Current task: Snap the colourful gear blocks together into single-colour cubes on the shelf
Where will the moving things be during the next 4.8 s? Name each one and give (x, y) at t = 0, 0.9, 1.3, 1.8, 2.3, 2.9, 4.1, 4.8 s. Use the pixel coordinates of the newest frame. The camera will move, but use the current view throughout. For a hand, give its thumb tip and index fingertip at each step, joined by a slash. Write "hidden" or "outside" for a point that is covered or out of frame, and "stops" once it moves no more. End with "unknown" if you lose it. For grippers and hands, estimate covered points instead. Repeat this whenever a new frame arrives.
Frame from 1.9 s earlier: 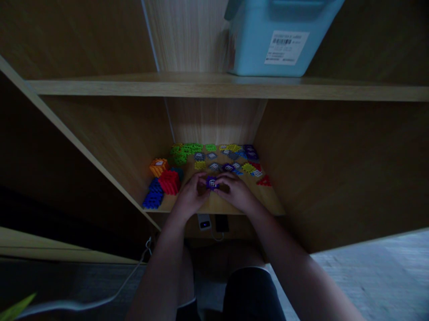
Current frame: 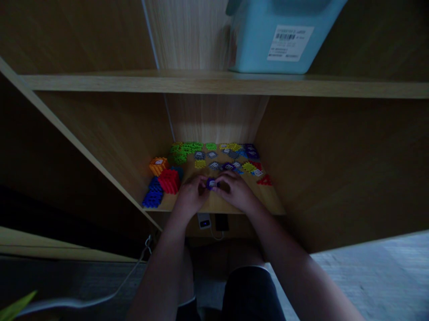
purple square block with white window: (229, 166) (229, 166) (230, 166) (231, 166) (234, 165) (214, 166) (212, 181) (213, 182)
left hand: (205, 190)/(209, 181) (204, 188)/(208, 180) (204, 188)/(208, 180) (205, 188)/(208, 179) (205, 188)/(208, 180) (210, 184)/(206, 170) (208, 178)/(208, 182) (201, 182)/(202, 176)
right hand: (216, 186)/(216, 183) (222, 181)/(224, 175) (222, 180)/(225, 170) (223, 180)/(224, 169) (222, 180)/(227, 170) (216, 193)/(208, 177) (214, 189)/(214, 186) (215, 189)/(216, 184)

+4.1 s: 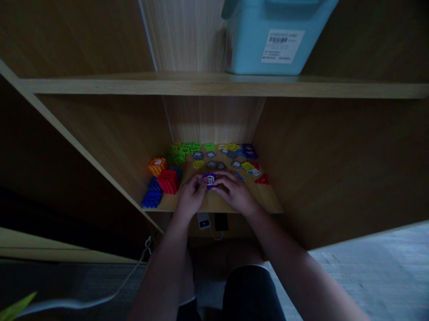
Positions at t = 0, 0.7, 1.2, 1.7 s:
left hand: (206, 178)/(206, 182) (199, 182)/(200, 176) stops

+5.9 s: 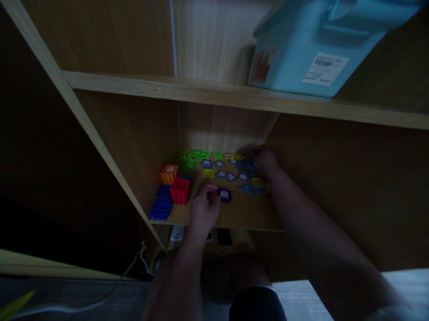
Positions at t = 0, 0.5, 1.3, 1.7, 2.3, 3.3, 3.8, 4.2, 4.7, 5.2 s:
purple square block with white window: (253, 152) (243, 174) (238, 182) (227, 194) stops
left hand: (214, 195)/(217, 190) (214, 195)/(217, 190) (226, 194)/(224, 189) (222, 192)/(221, 197) (220, 191)/(217, 187) (216, 192)/(216, 188) stops
right hand: (249, 154)/(252, 151) (238, 176)/(240, 169) (237, 179)/(238, 175) (229, 196)/(231, 186) (228, 204)/(229, 196) (227, 201)/(228, 193) (227, 200)/(228, 193) (228, 200)/(229, 192) (227, 200)/(228, 191) (239, 189)/(237, 196)

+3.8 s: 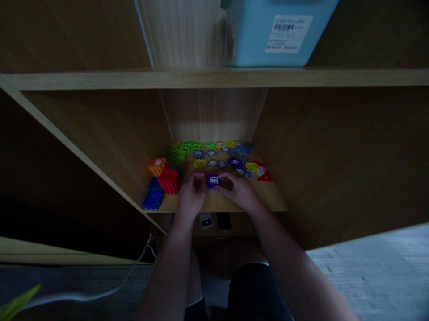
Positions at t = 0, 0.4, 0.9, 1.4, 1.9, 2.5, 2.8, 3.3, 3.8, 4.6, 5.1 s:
purple square block with white window: (240, 170) (240, 170) (240, 170) (240, 170) (240, 170) (240, 170) (240, 170) (240, 170) (239, 171) (239, 172) (231, 167)
right hand: (217, 187)/(217, 180) (217, 186)/(217, 179) (217, 187)/(217, 178) (227, 175)/(225, 182) (225, 176)/(224, 181) (226, 176)/(224, 180) (227, 175)/(225, 180) (227, 175)/(225, 181) (230, 172)/(227, 178) (239, 175)/(238, 171) (237, 167)/(238, 161)

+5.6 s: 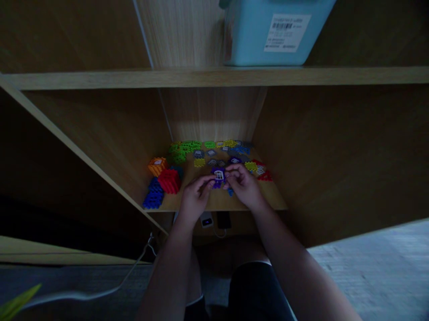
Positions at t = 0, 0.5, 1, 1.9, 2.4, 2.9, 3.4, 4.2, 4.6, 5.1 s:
purple square block with white window: (235, 160) (235, 160) (235, 160) (235, 160) (235, 160) (235, 160) (235, 161) (215, 179) stops
left hand: (213, 182)/(217, 177) (206, 177)/(208, 173) (209, 180)/(210, 175) (202, 182)/(206, 177) (202, 182)/(206, 177) (202, 182)/(206, 177) (203, 181)/(205, 177) (211, 183)/(212, 174) (206, 180)/(206, 176) (207, 182)/(208, 175)
right hand: (226, 173)/(227, 171) (232, 170)/(228, 169) (218, 181)/(218, 174) (218, 183)/(220, 175) (218, 184)/(219, 176) (220, 180)/(221, 174) (225, 174)/(228, 168) (219, 186)/(217, 181) stops

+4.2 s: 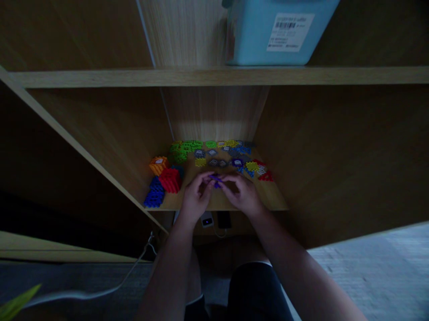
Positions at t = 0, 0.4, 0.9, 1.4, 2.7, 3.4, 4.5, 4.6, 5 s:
purple square block with white window: (237, 162) (237, 162) (237, 162) (237, 162) (238, 162) (240, 159) (213, 175) stops
left hand: (213, 182)/(213, 173) (207, 179)/(207, 176) (209, 181)/(209, 175) (202, 181)/(205, 174) (203, 181)/(206, 176) (204, 181)/(206, 176) (211, 182)/(212, 176) (210, 182)/(211, 174) (203, 180)/(204, 173)
right hand: (220, 185)/(219, 180) (221, 183)/(216, 178) (219, 184)/(219, 179) (218, 181)/(220, 176) (229, 172)/(232, 168) (229, 173)/(229, 163) (218, 182)/(216, 176) stops

